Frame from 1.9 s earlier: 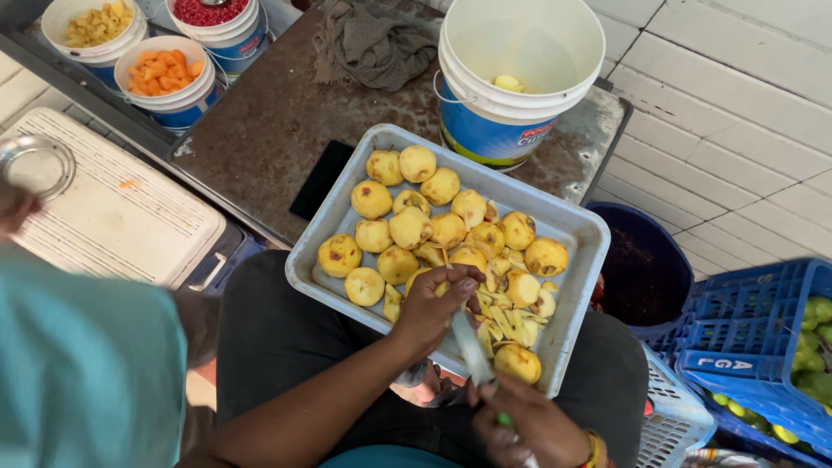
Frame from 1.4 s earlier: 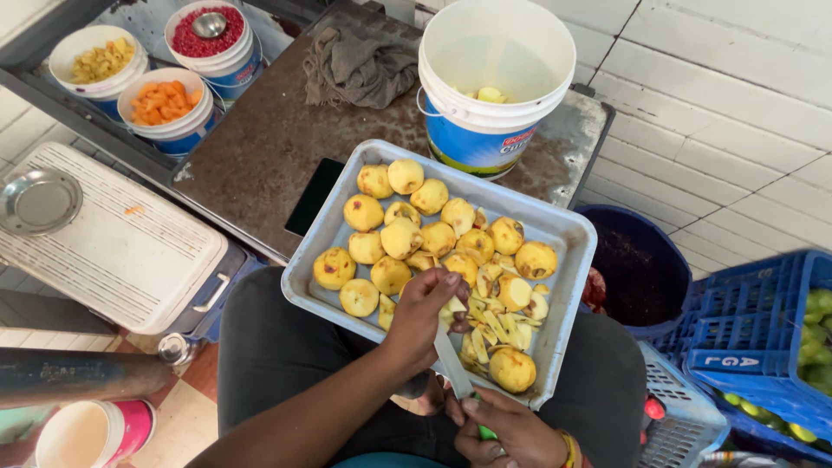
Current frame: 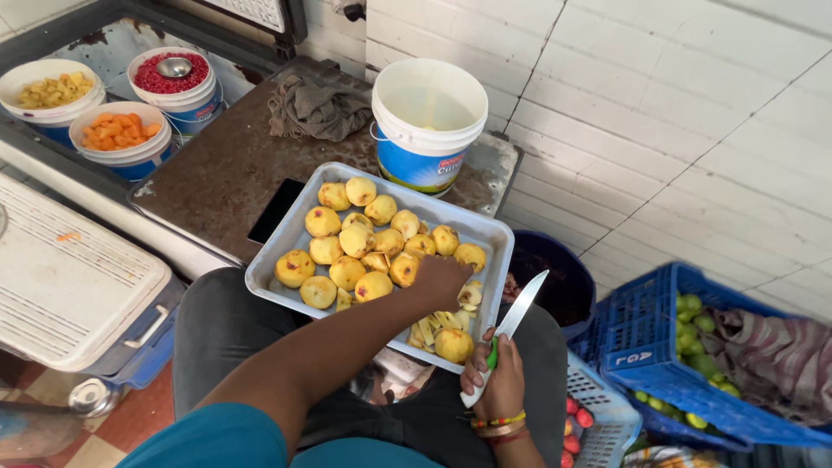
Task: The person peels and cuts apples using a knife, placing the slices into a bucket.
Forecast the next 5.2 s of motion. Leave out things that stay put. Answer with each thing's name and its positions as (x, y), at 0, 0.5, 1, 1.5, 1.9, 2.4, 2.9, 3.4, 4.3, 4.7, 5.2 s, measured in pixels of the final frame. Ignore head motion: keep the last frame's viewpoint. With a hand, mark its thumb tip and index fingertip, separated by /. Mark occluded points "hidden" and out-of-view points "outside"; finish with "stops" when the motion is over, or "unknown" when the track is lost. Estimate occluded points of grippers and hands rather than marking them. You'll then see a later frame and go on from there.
knife with green and white handle: (499, 338) (464, 365) (437, 305) (421, 294) (423, 297) (416, 286) (416, 293) (420, 289) (411, 293) (411, 297) (443, 280)
peeled apple half: hidden (421, 257) (414, 272) (397, 262) (393, 254) (405, 274) (408, 281) (415, 282) (404, 265) (407, 266) (389, 261)
left hand: (453, 307)/(462, 279) (419, 253)/(427, 241) (386, 235)/(429, 254) (380, 228)/(418, 246) (375, 231)/(407, 234) (391, 247)/(418, 260) (397, 253)/(420, 265) (408, 257)/(428, 269) (380, 242)/(411, 254) (394, 247)/(417, 260) (371, 238)/(395, 247)
right hand: (505, 335)/(486, 339) (469, 346)/(455, 350) (430, 329)/(428, 321) (421, 320)/(419, 313) (423, 324)/(423, 319) (408, 311)/(405, 314) (407, 309)/(403, 315) (409, 309)/(408, 321) (413, 307)/(420, 293) (408, 309)/(417, 303) (429, 298)/(431, 297)

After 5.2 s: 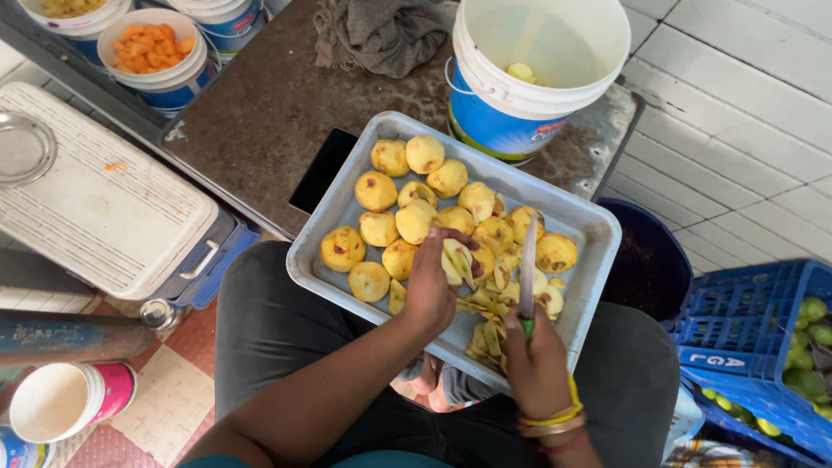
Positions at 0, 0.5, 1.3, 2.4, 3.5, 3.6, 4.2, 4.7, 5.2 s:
knife with green and white handle: (526, 296) (512, 335) (486, 360) (584, 338) (512, 308) (514, 306) (514, 308) (549, 330) (568, 302)
peeled apple half: (456, 263) (463, 262) (497, 244) hidden hidden hidden hidden hidden hidden
peeled yellow apple: (555, 252) (555, 252) (555, 252) (555, 239) (494, 290) (493, 293) (486, 286) (491, 287) (496, 303)
left hand: (433, 229)/(463, 243) (455, 237)/(478, 256) (491, 201)/(511, 231) (535, 265)/(579, 241) (515, 328)/(504, 268) (515, 327)/(505, 272) (510, 319)/(495, 267) (505, 317)/(503, 261) (506, 323)/(516, 281)
right hand: (507, 320)/(507, 314) (507, 353)/(493, 362) (497, 379)/(477, 393) (593, 342)/(565, 338) (528, 332)/(539, 315) (531, 328)/(543, 311) (525, 339)/(535, 324) (546, 342)/(553, 332) (564, 325)/(572, 314)

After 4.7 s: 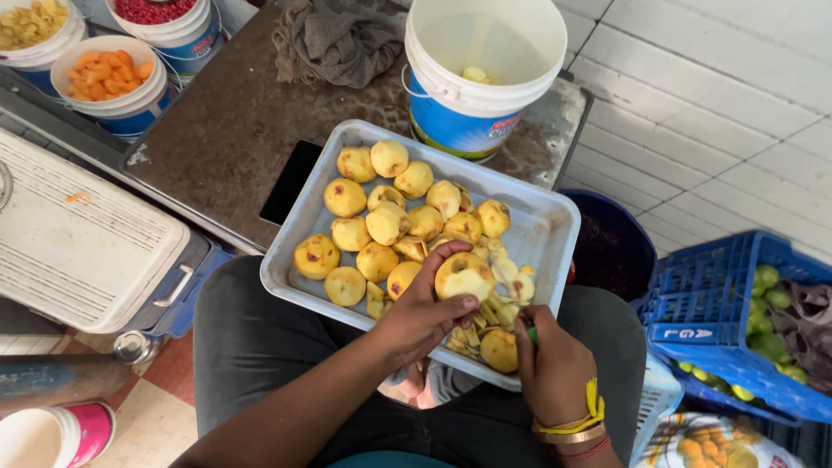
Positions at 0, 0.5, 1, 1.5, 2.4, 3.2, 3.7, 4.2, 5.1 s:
knife with green and white handle: (517, 312) (534, 284) (548, 272) (490, 310) (534, 293) (538, 308) (481, 310) (484, 307) (489, 301)
peeled yellow apple: (464, 279) (472, 295) (473, 294) (472, 302) (476, 305) (476, 316) (472, 296) (461, 299) (469, 302)
left hand: (473, 303)/(468, 251) (474, 309)/(482, 269) (478, 324)/(481, 268) (484, 327)/(478, 278) (484, 339)/(484, 273) (460, 334)/(479, 280) (465, 305)/(477, 264) (451, 291)/(472, 272) (446, 299)/(469, 267)
right hand: (515, 323)/(521, 314) (533, 307)/(539, 295) (529, 300)/(542, 296) (512, 328)/(516, 314) (535, 314)/(541, 305) (536, 323)/(542, 315) (506, 336)/(512, 317) (545, 302)/(549, 287) (506, 324)/(513, 308)

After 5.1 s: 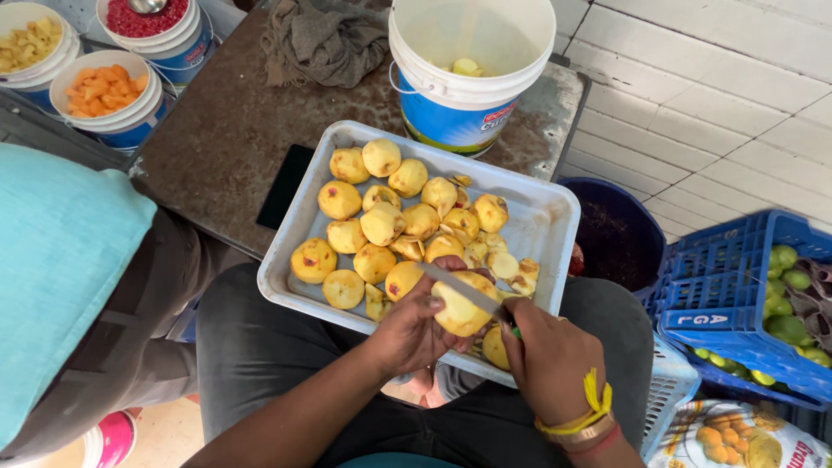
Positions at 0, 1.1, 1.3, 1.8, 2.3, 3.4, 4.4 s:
knife with green and white handle: (484, 302) (530, 286) (506, 310) (526, 289) (557, 303) (546, 299) (467, 311)
peeled yellow apple: (464, 303) (466, 316) (466, 301) (466, 303) (461, 287) (446, 268) (447, 270)
left hand: (439, 301)/(463, 267) (466, 335)/(473, 288) (479, 334)/(478, 277) (478, 333)/(474, 274) (465, 309)/(463, 251) (437, 274)/(447, 236) (422, 254)/(444, 245)
right hand: (502, 325)/(508, 308) (539, 311)/(544, 301) (516, 329)/(524, 320) (534, 317)/(541, 308) (546, 315)/(548, 303) (546, 333)/(544, 332) (467, 339)/(470, 320)

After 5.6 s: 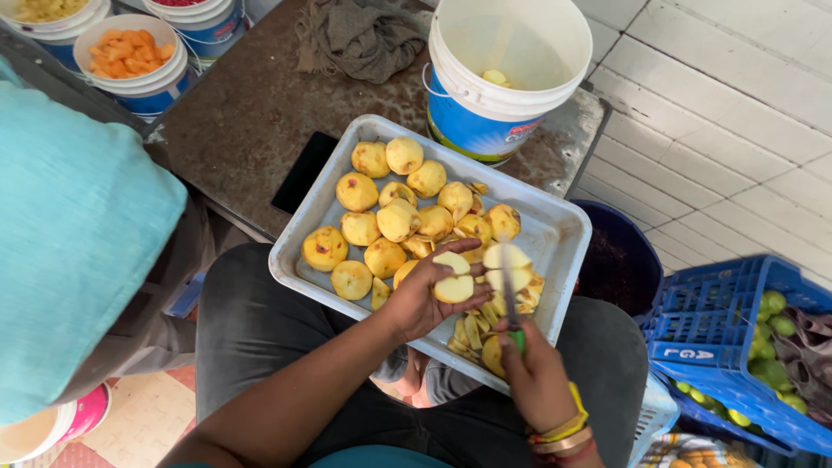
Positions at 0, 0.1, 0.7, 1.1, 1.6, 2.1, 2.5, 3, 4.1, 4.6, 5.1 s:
knife with green and white handle: (511, 316) (532, 315) (474, 321) (463, 321) (465, 313) (450, 313) (459, 316) (401, 371) (508, 348) (496, 280) (460, 299)
peeled yellow apple: (452, 277) (456, 267) (446, 270) (448, 281) (459, 293) (446, 283) (454, 287) (306, 174) (423, 216) (463, 229) (461, 232)
peeled apple half: (507, 266) (539, 257) stops
left hand: (455, 268)/(478, 248) (445, 253)/(472, 246) (434, 241)/(453, 235) (429, 239)/(464, 258) (441, 254)/(473, 269) (412, 250)/(455, 257) (421, 245)/(461, 261) (282, 125)/(331, 154) (404, 186)/(433, 185) (460, 210)/(477, 218) (453, 205)/(467, 215)
right hand: (501, 342)/(497, 333) (513, 340)/(508, 330) (473, 351)/(469, 338) (457, 350)/(457, 338) (452, 341)/(450, 335) (455, 335)/(463, 317) (460, 332)/(470, 321) (409, 408)/(416, 400) (513, 357)/(523, 351) (498, 295)/(480, 295) (465, 323)/(447, 319)

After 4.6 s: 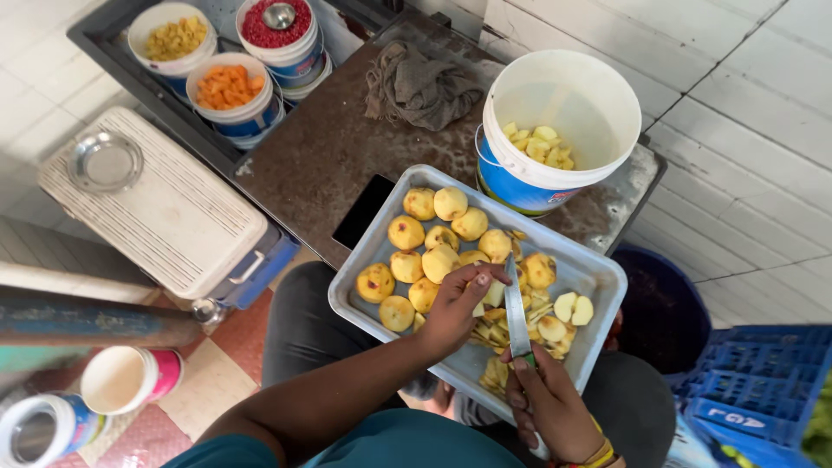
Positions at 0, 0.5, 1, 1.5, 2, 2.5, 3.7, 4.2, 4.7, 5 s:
knife with green and white handle: (520, 344) (484, 360) (497, 333) (499, 357) (586, 400) (614, 408) (503, 339) (519, 346) (496, 332) (501, 336)
peeled yellow apple: (489, 294) (488, 293) (480, 300) (485, 315) hidden hidden hidden hidden hidden hidden
peeled apple half: (573, 308) (573, 308) (573, 308) (573, 308) (573, 308) (576, 317) (488, 307) (492, 307) (499, 312) (505, 314)
left hand: (486, 277)/(504, 283) (481, 267)/(495, 277) (452, 261)/(497, 274) (474, 275)/(494, 285) (605, 107)/(589, 85) (564, 325)/(584, 307) (479, 260)/(504, 282) (472, 269)/(503, 280) (460, 273)/(501, 283) (476, 272)/(511, 293)
right hand: (521, 361)/(504, 357) (487, 386)/(470, 378) (501, 369)/(508, 358) (496, 384)/(501, 370) (577, 422)/(564, 414) (602, 422)/(586, 413) (495, 372)/(499, 365) (506, 366)/(508, 355) (504, 360)/(511, 336) (503, 355)/(515, 330)

